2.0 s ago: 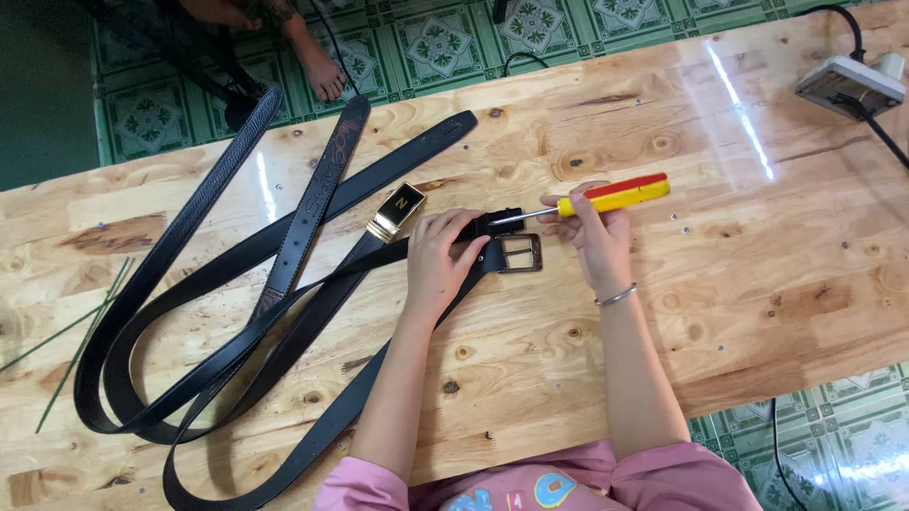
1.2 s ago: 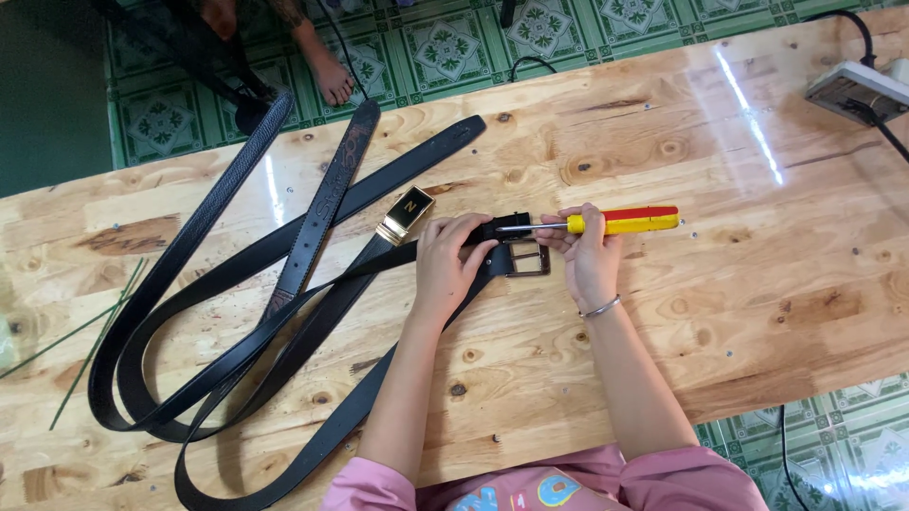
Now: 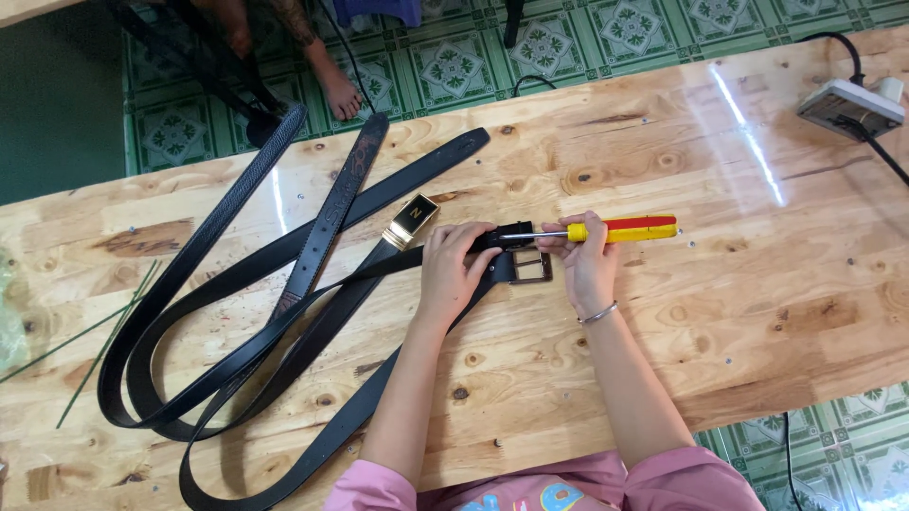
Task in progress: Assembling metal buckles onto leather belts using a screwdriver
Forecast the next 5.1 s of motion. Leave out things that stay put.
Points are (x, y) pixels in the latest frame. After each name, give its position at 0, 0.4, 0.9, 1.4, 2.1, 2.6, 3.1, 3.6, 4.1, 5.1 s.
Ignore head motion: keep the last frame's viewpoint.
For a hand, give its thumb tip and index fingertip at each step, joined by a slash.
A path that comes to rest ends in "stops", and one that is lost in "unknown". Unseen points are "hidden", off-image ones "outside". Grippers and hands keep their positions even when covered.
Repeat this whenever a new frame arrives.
yellow and red screwdriver: (594, 231) (593, 229) (593, 229) (593, 233) (592, 232) (588, 236) (589, 237) (589, 234) (578, 247) (581, 239)
left hand: (500, 250)/(493, 226) (499, 251)/(502, 233) (501, 251)/(500, 235) (500, 249)/(492, 224) (499, 249)/(493, 228) (496, 249)/(498, 231) (499, 251)/(490, 218) (501, 249)/(494, 227) (501, 252)/(495, 236) (502, 253)/(477, 241)
right hand: (589, 214)/(563, 224) (588, 211)/(564, 221) (578, 211)/(562, 221) (579, 214)/(565, 224) (584, 213)/(567, 225) (582, 215)/(572, 215) (612, 216)/(603, 225) (621, 208)/(601, 223) (611, 210)/(580, 226) (623, 214)/(597, 224)

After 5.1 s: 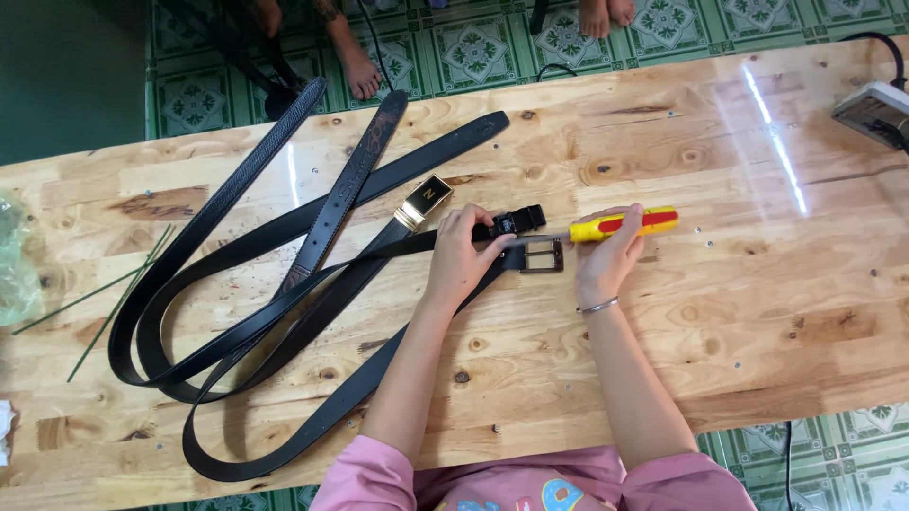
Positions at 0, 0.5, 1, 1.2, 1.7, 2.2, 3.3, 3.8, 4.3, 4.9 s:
yellow and red screwdriver: (595, 229) (598, 235) (586, 256) (602, 252) (583, 259) (580, 257) (603, 251) (672, 220) (661, 194) (601, 179)
narrow black belt with dark buckle: (176, 373) (176, 374) (181, 376) (181, 378) (188, 379) (191, 382) (181, 387) (160, 403) (155, 400) (205, 386)
left hand: (513, 237)/(489, 223) (514, 239)/(489, 217) (500, 245)/(501, 205) (494, 251)/(503, 205) (493, 246)/(498, 209) (495, 244)/(507, 216) (519, 233)/(519, 245) (516, 240)/(519, 250) (526, 236)/(519, 246) (358, 214)/(323, 188)
right hand: (641, 205)/(612, 215) (605, 217)/(619, 218) (583, 244)/(611, 237) (608, 240)/(634, 235) (582, 247)/(608, 242) (580, 248)/(604, 243) (601, 240)/(611, 239) (694, 223)/(684, 218) (667, 205)/(679, 200) (575, 224)/(575, 188)

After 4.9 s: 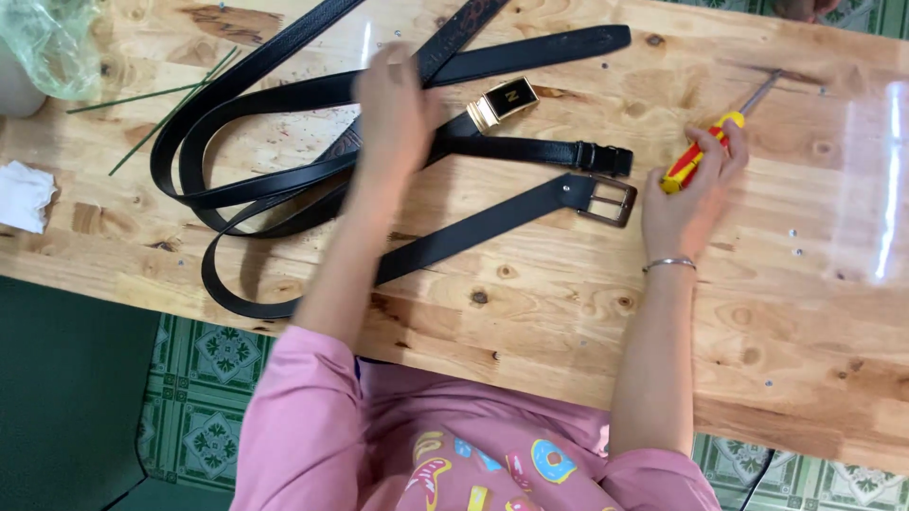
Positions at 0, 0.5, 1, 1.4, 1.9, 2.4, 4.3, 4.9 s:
black belt with gold buckle: (209, 122) (209, 122) (211, 121) (223, 117) (238, 123) (230, 145) (565, 225) (539, 252)
left hand: (433, 90)/(406, 46) (382, 70)/(361, 51) (504, 138)/(484, 111) (540, 169)/(537, 123) (563, 227)/(602, 174) (430, 204)/(433, 190) (177, 107)/(162, 135) (160, 152)/(95, 157)
right hand: (665, 177)/(685, 133) (658, 179)/(687, 136) (664, 177)/(690, 141) (668, 163)/(732, 134) (578, 194)/(599, 188) (666, 192)/(672, 215) unknown

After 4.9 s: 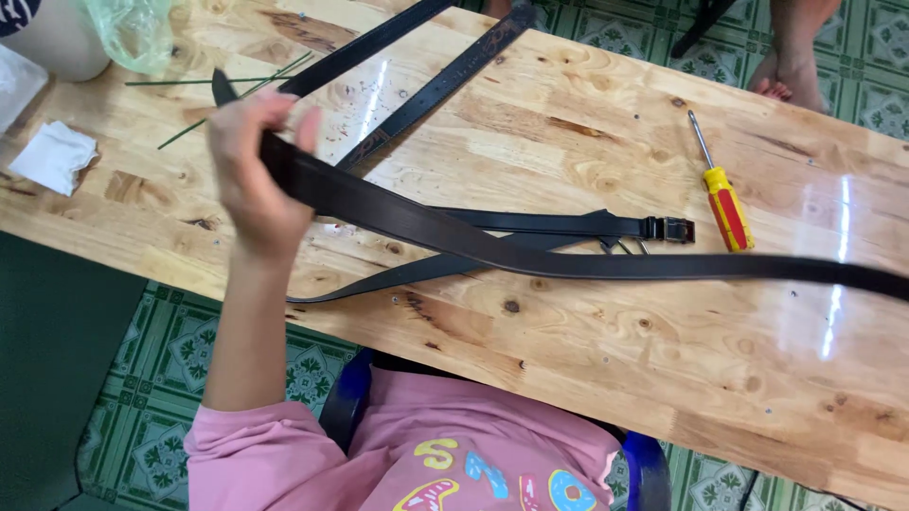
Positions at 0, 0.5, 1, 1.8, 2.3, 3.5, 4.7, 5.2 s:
yellow and red screwdriver: (719, 186) (719, 186) (719, 186) (719, 186) (719, 186) (719, 186) (719, 186) (791, 202)
black belt with gold buckle: (582, 265) (517, 250) (570, 256) (495, 181) (497, 180) (464, 174) (452, 176) (471, 178)
left hand: (313, 112)/(274, 103) (306, 194)/(331, 156) (367, 208)/(404, 166) (481, 198)/(497, 157) (605, 227)/(614, 191) (601, 234)/(615, 206) (587, 226)/(602, 208) (591, 227)/(606, 210)

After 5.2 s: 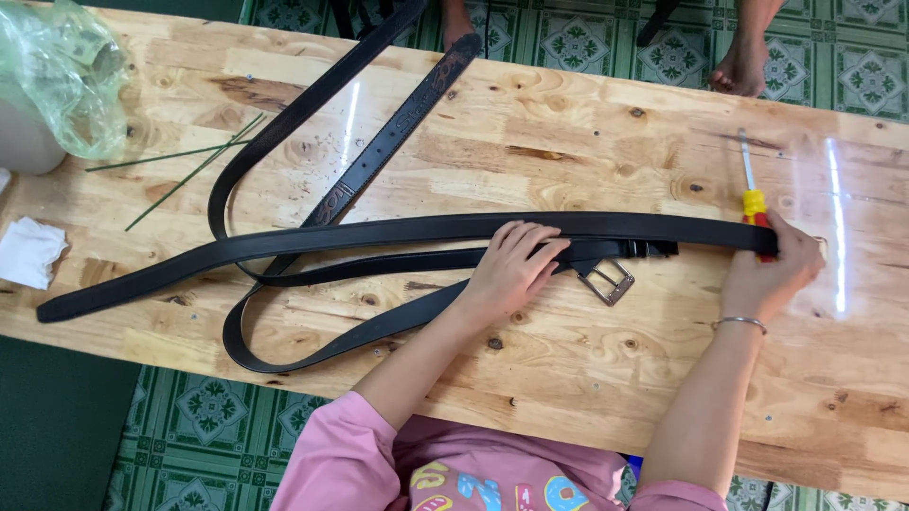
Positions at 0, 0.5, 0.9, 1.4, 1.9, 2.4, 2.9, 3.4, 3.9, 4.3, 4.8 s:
yellow and red screwdriver: (754, 204) (776, 209) (776, 209) (776, 209) (776, 209) (776, 209) (776, 209) (776, 209) (776, 209) (776, 209) (797, 205)
black belt with gold buckle: (426, 229) (424, 228) (425, 228) (434, 232) (435, 241) (410, 224) (378, 165) (416, 141) (419, 154) stops
left hand: (554, 261)/(565, 244) (558, 265)/(562, 246) (557, 261)/(562, 243) (559, 257)/(572, 223) (529, 246)/(524, 224) (423, 227)/(421, 208) (386, 172)/(344, 160) (517, 234)/(526, 186) (551, 277)/(553, 241) (549, 266)/(545, 230) (521, 232)/(510, 211)
right hand: (750, 228)/(767, 209) (718, 262)/(750, 207) (670, 242)/(676, 208) (624, 241)/(650, 206) (629, 243)/(651, 217) (709, 217)/(732, 215) (581, 282)/(568, 253) (659, 222)/(642, 225) (702, 216)/(745, 206) (765, 241)/(818, 218) (803, 227)/(828, 230)

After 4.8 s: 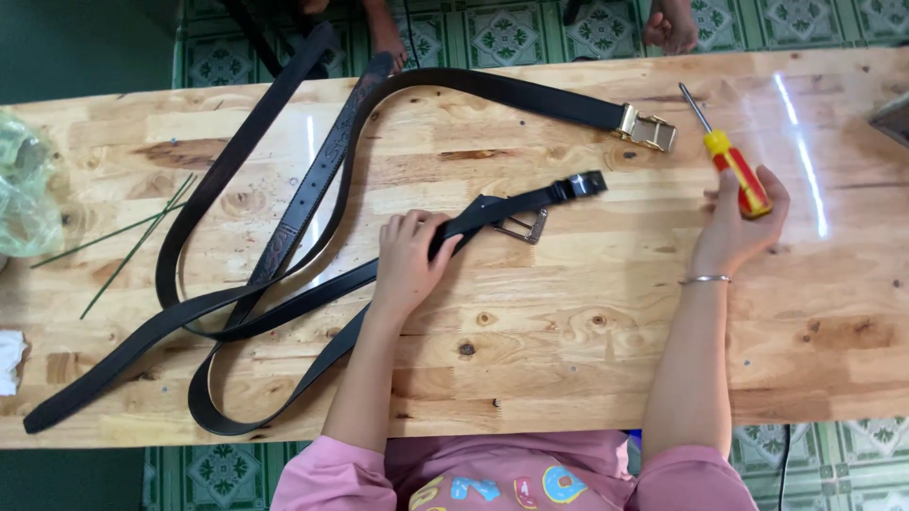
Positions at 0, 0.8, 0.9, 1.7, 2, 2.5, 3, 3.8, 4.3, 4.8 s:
yellow and red screwdriver: (723, 152) (632, 190) (627, 191) (648, 193) (633, 185) (625, 202) (623, 200) (619, 208) stops
narrow black belt with dark buckle: (240, 331) (245, 333) (245, 333) (219, 348) (224, 356) (229, 343) (222, 344) (218, 349) stops
left hand: (460, 237)/(447, 218) (397, 225)/(394, 199) (401, 224)/(409, 203) (421, 241)/(409, 266) (458, 213)/(450, 187) (525, 215)/(514, 189) (526, 217)/(514, 193) (520, 219)/(523, 195) stops
right hand: (732, 173)/(757, 170) (664, 172)/(661, 175) (659, 173)/(658, 174) (666, 169)/(670, 171) (650, 173)/(654, 173) (653, 177)/(643, 181) (654, 178)/(649, 179) (625, 192)/(598, 196) stops

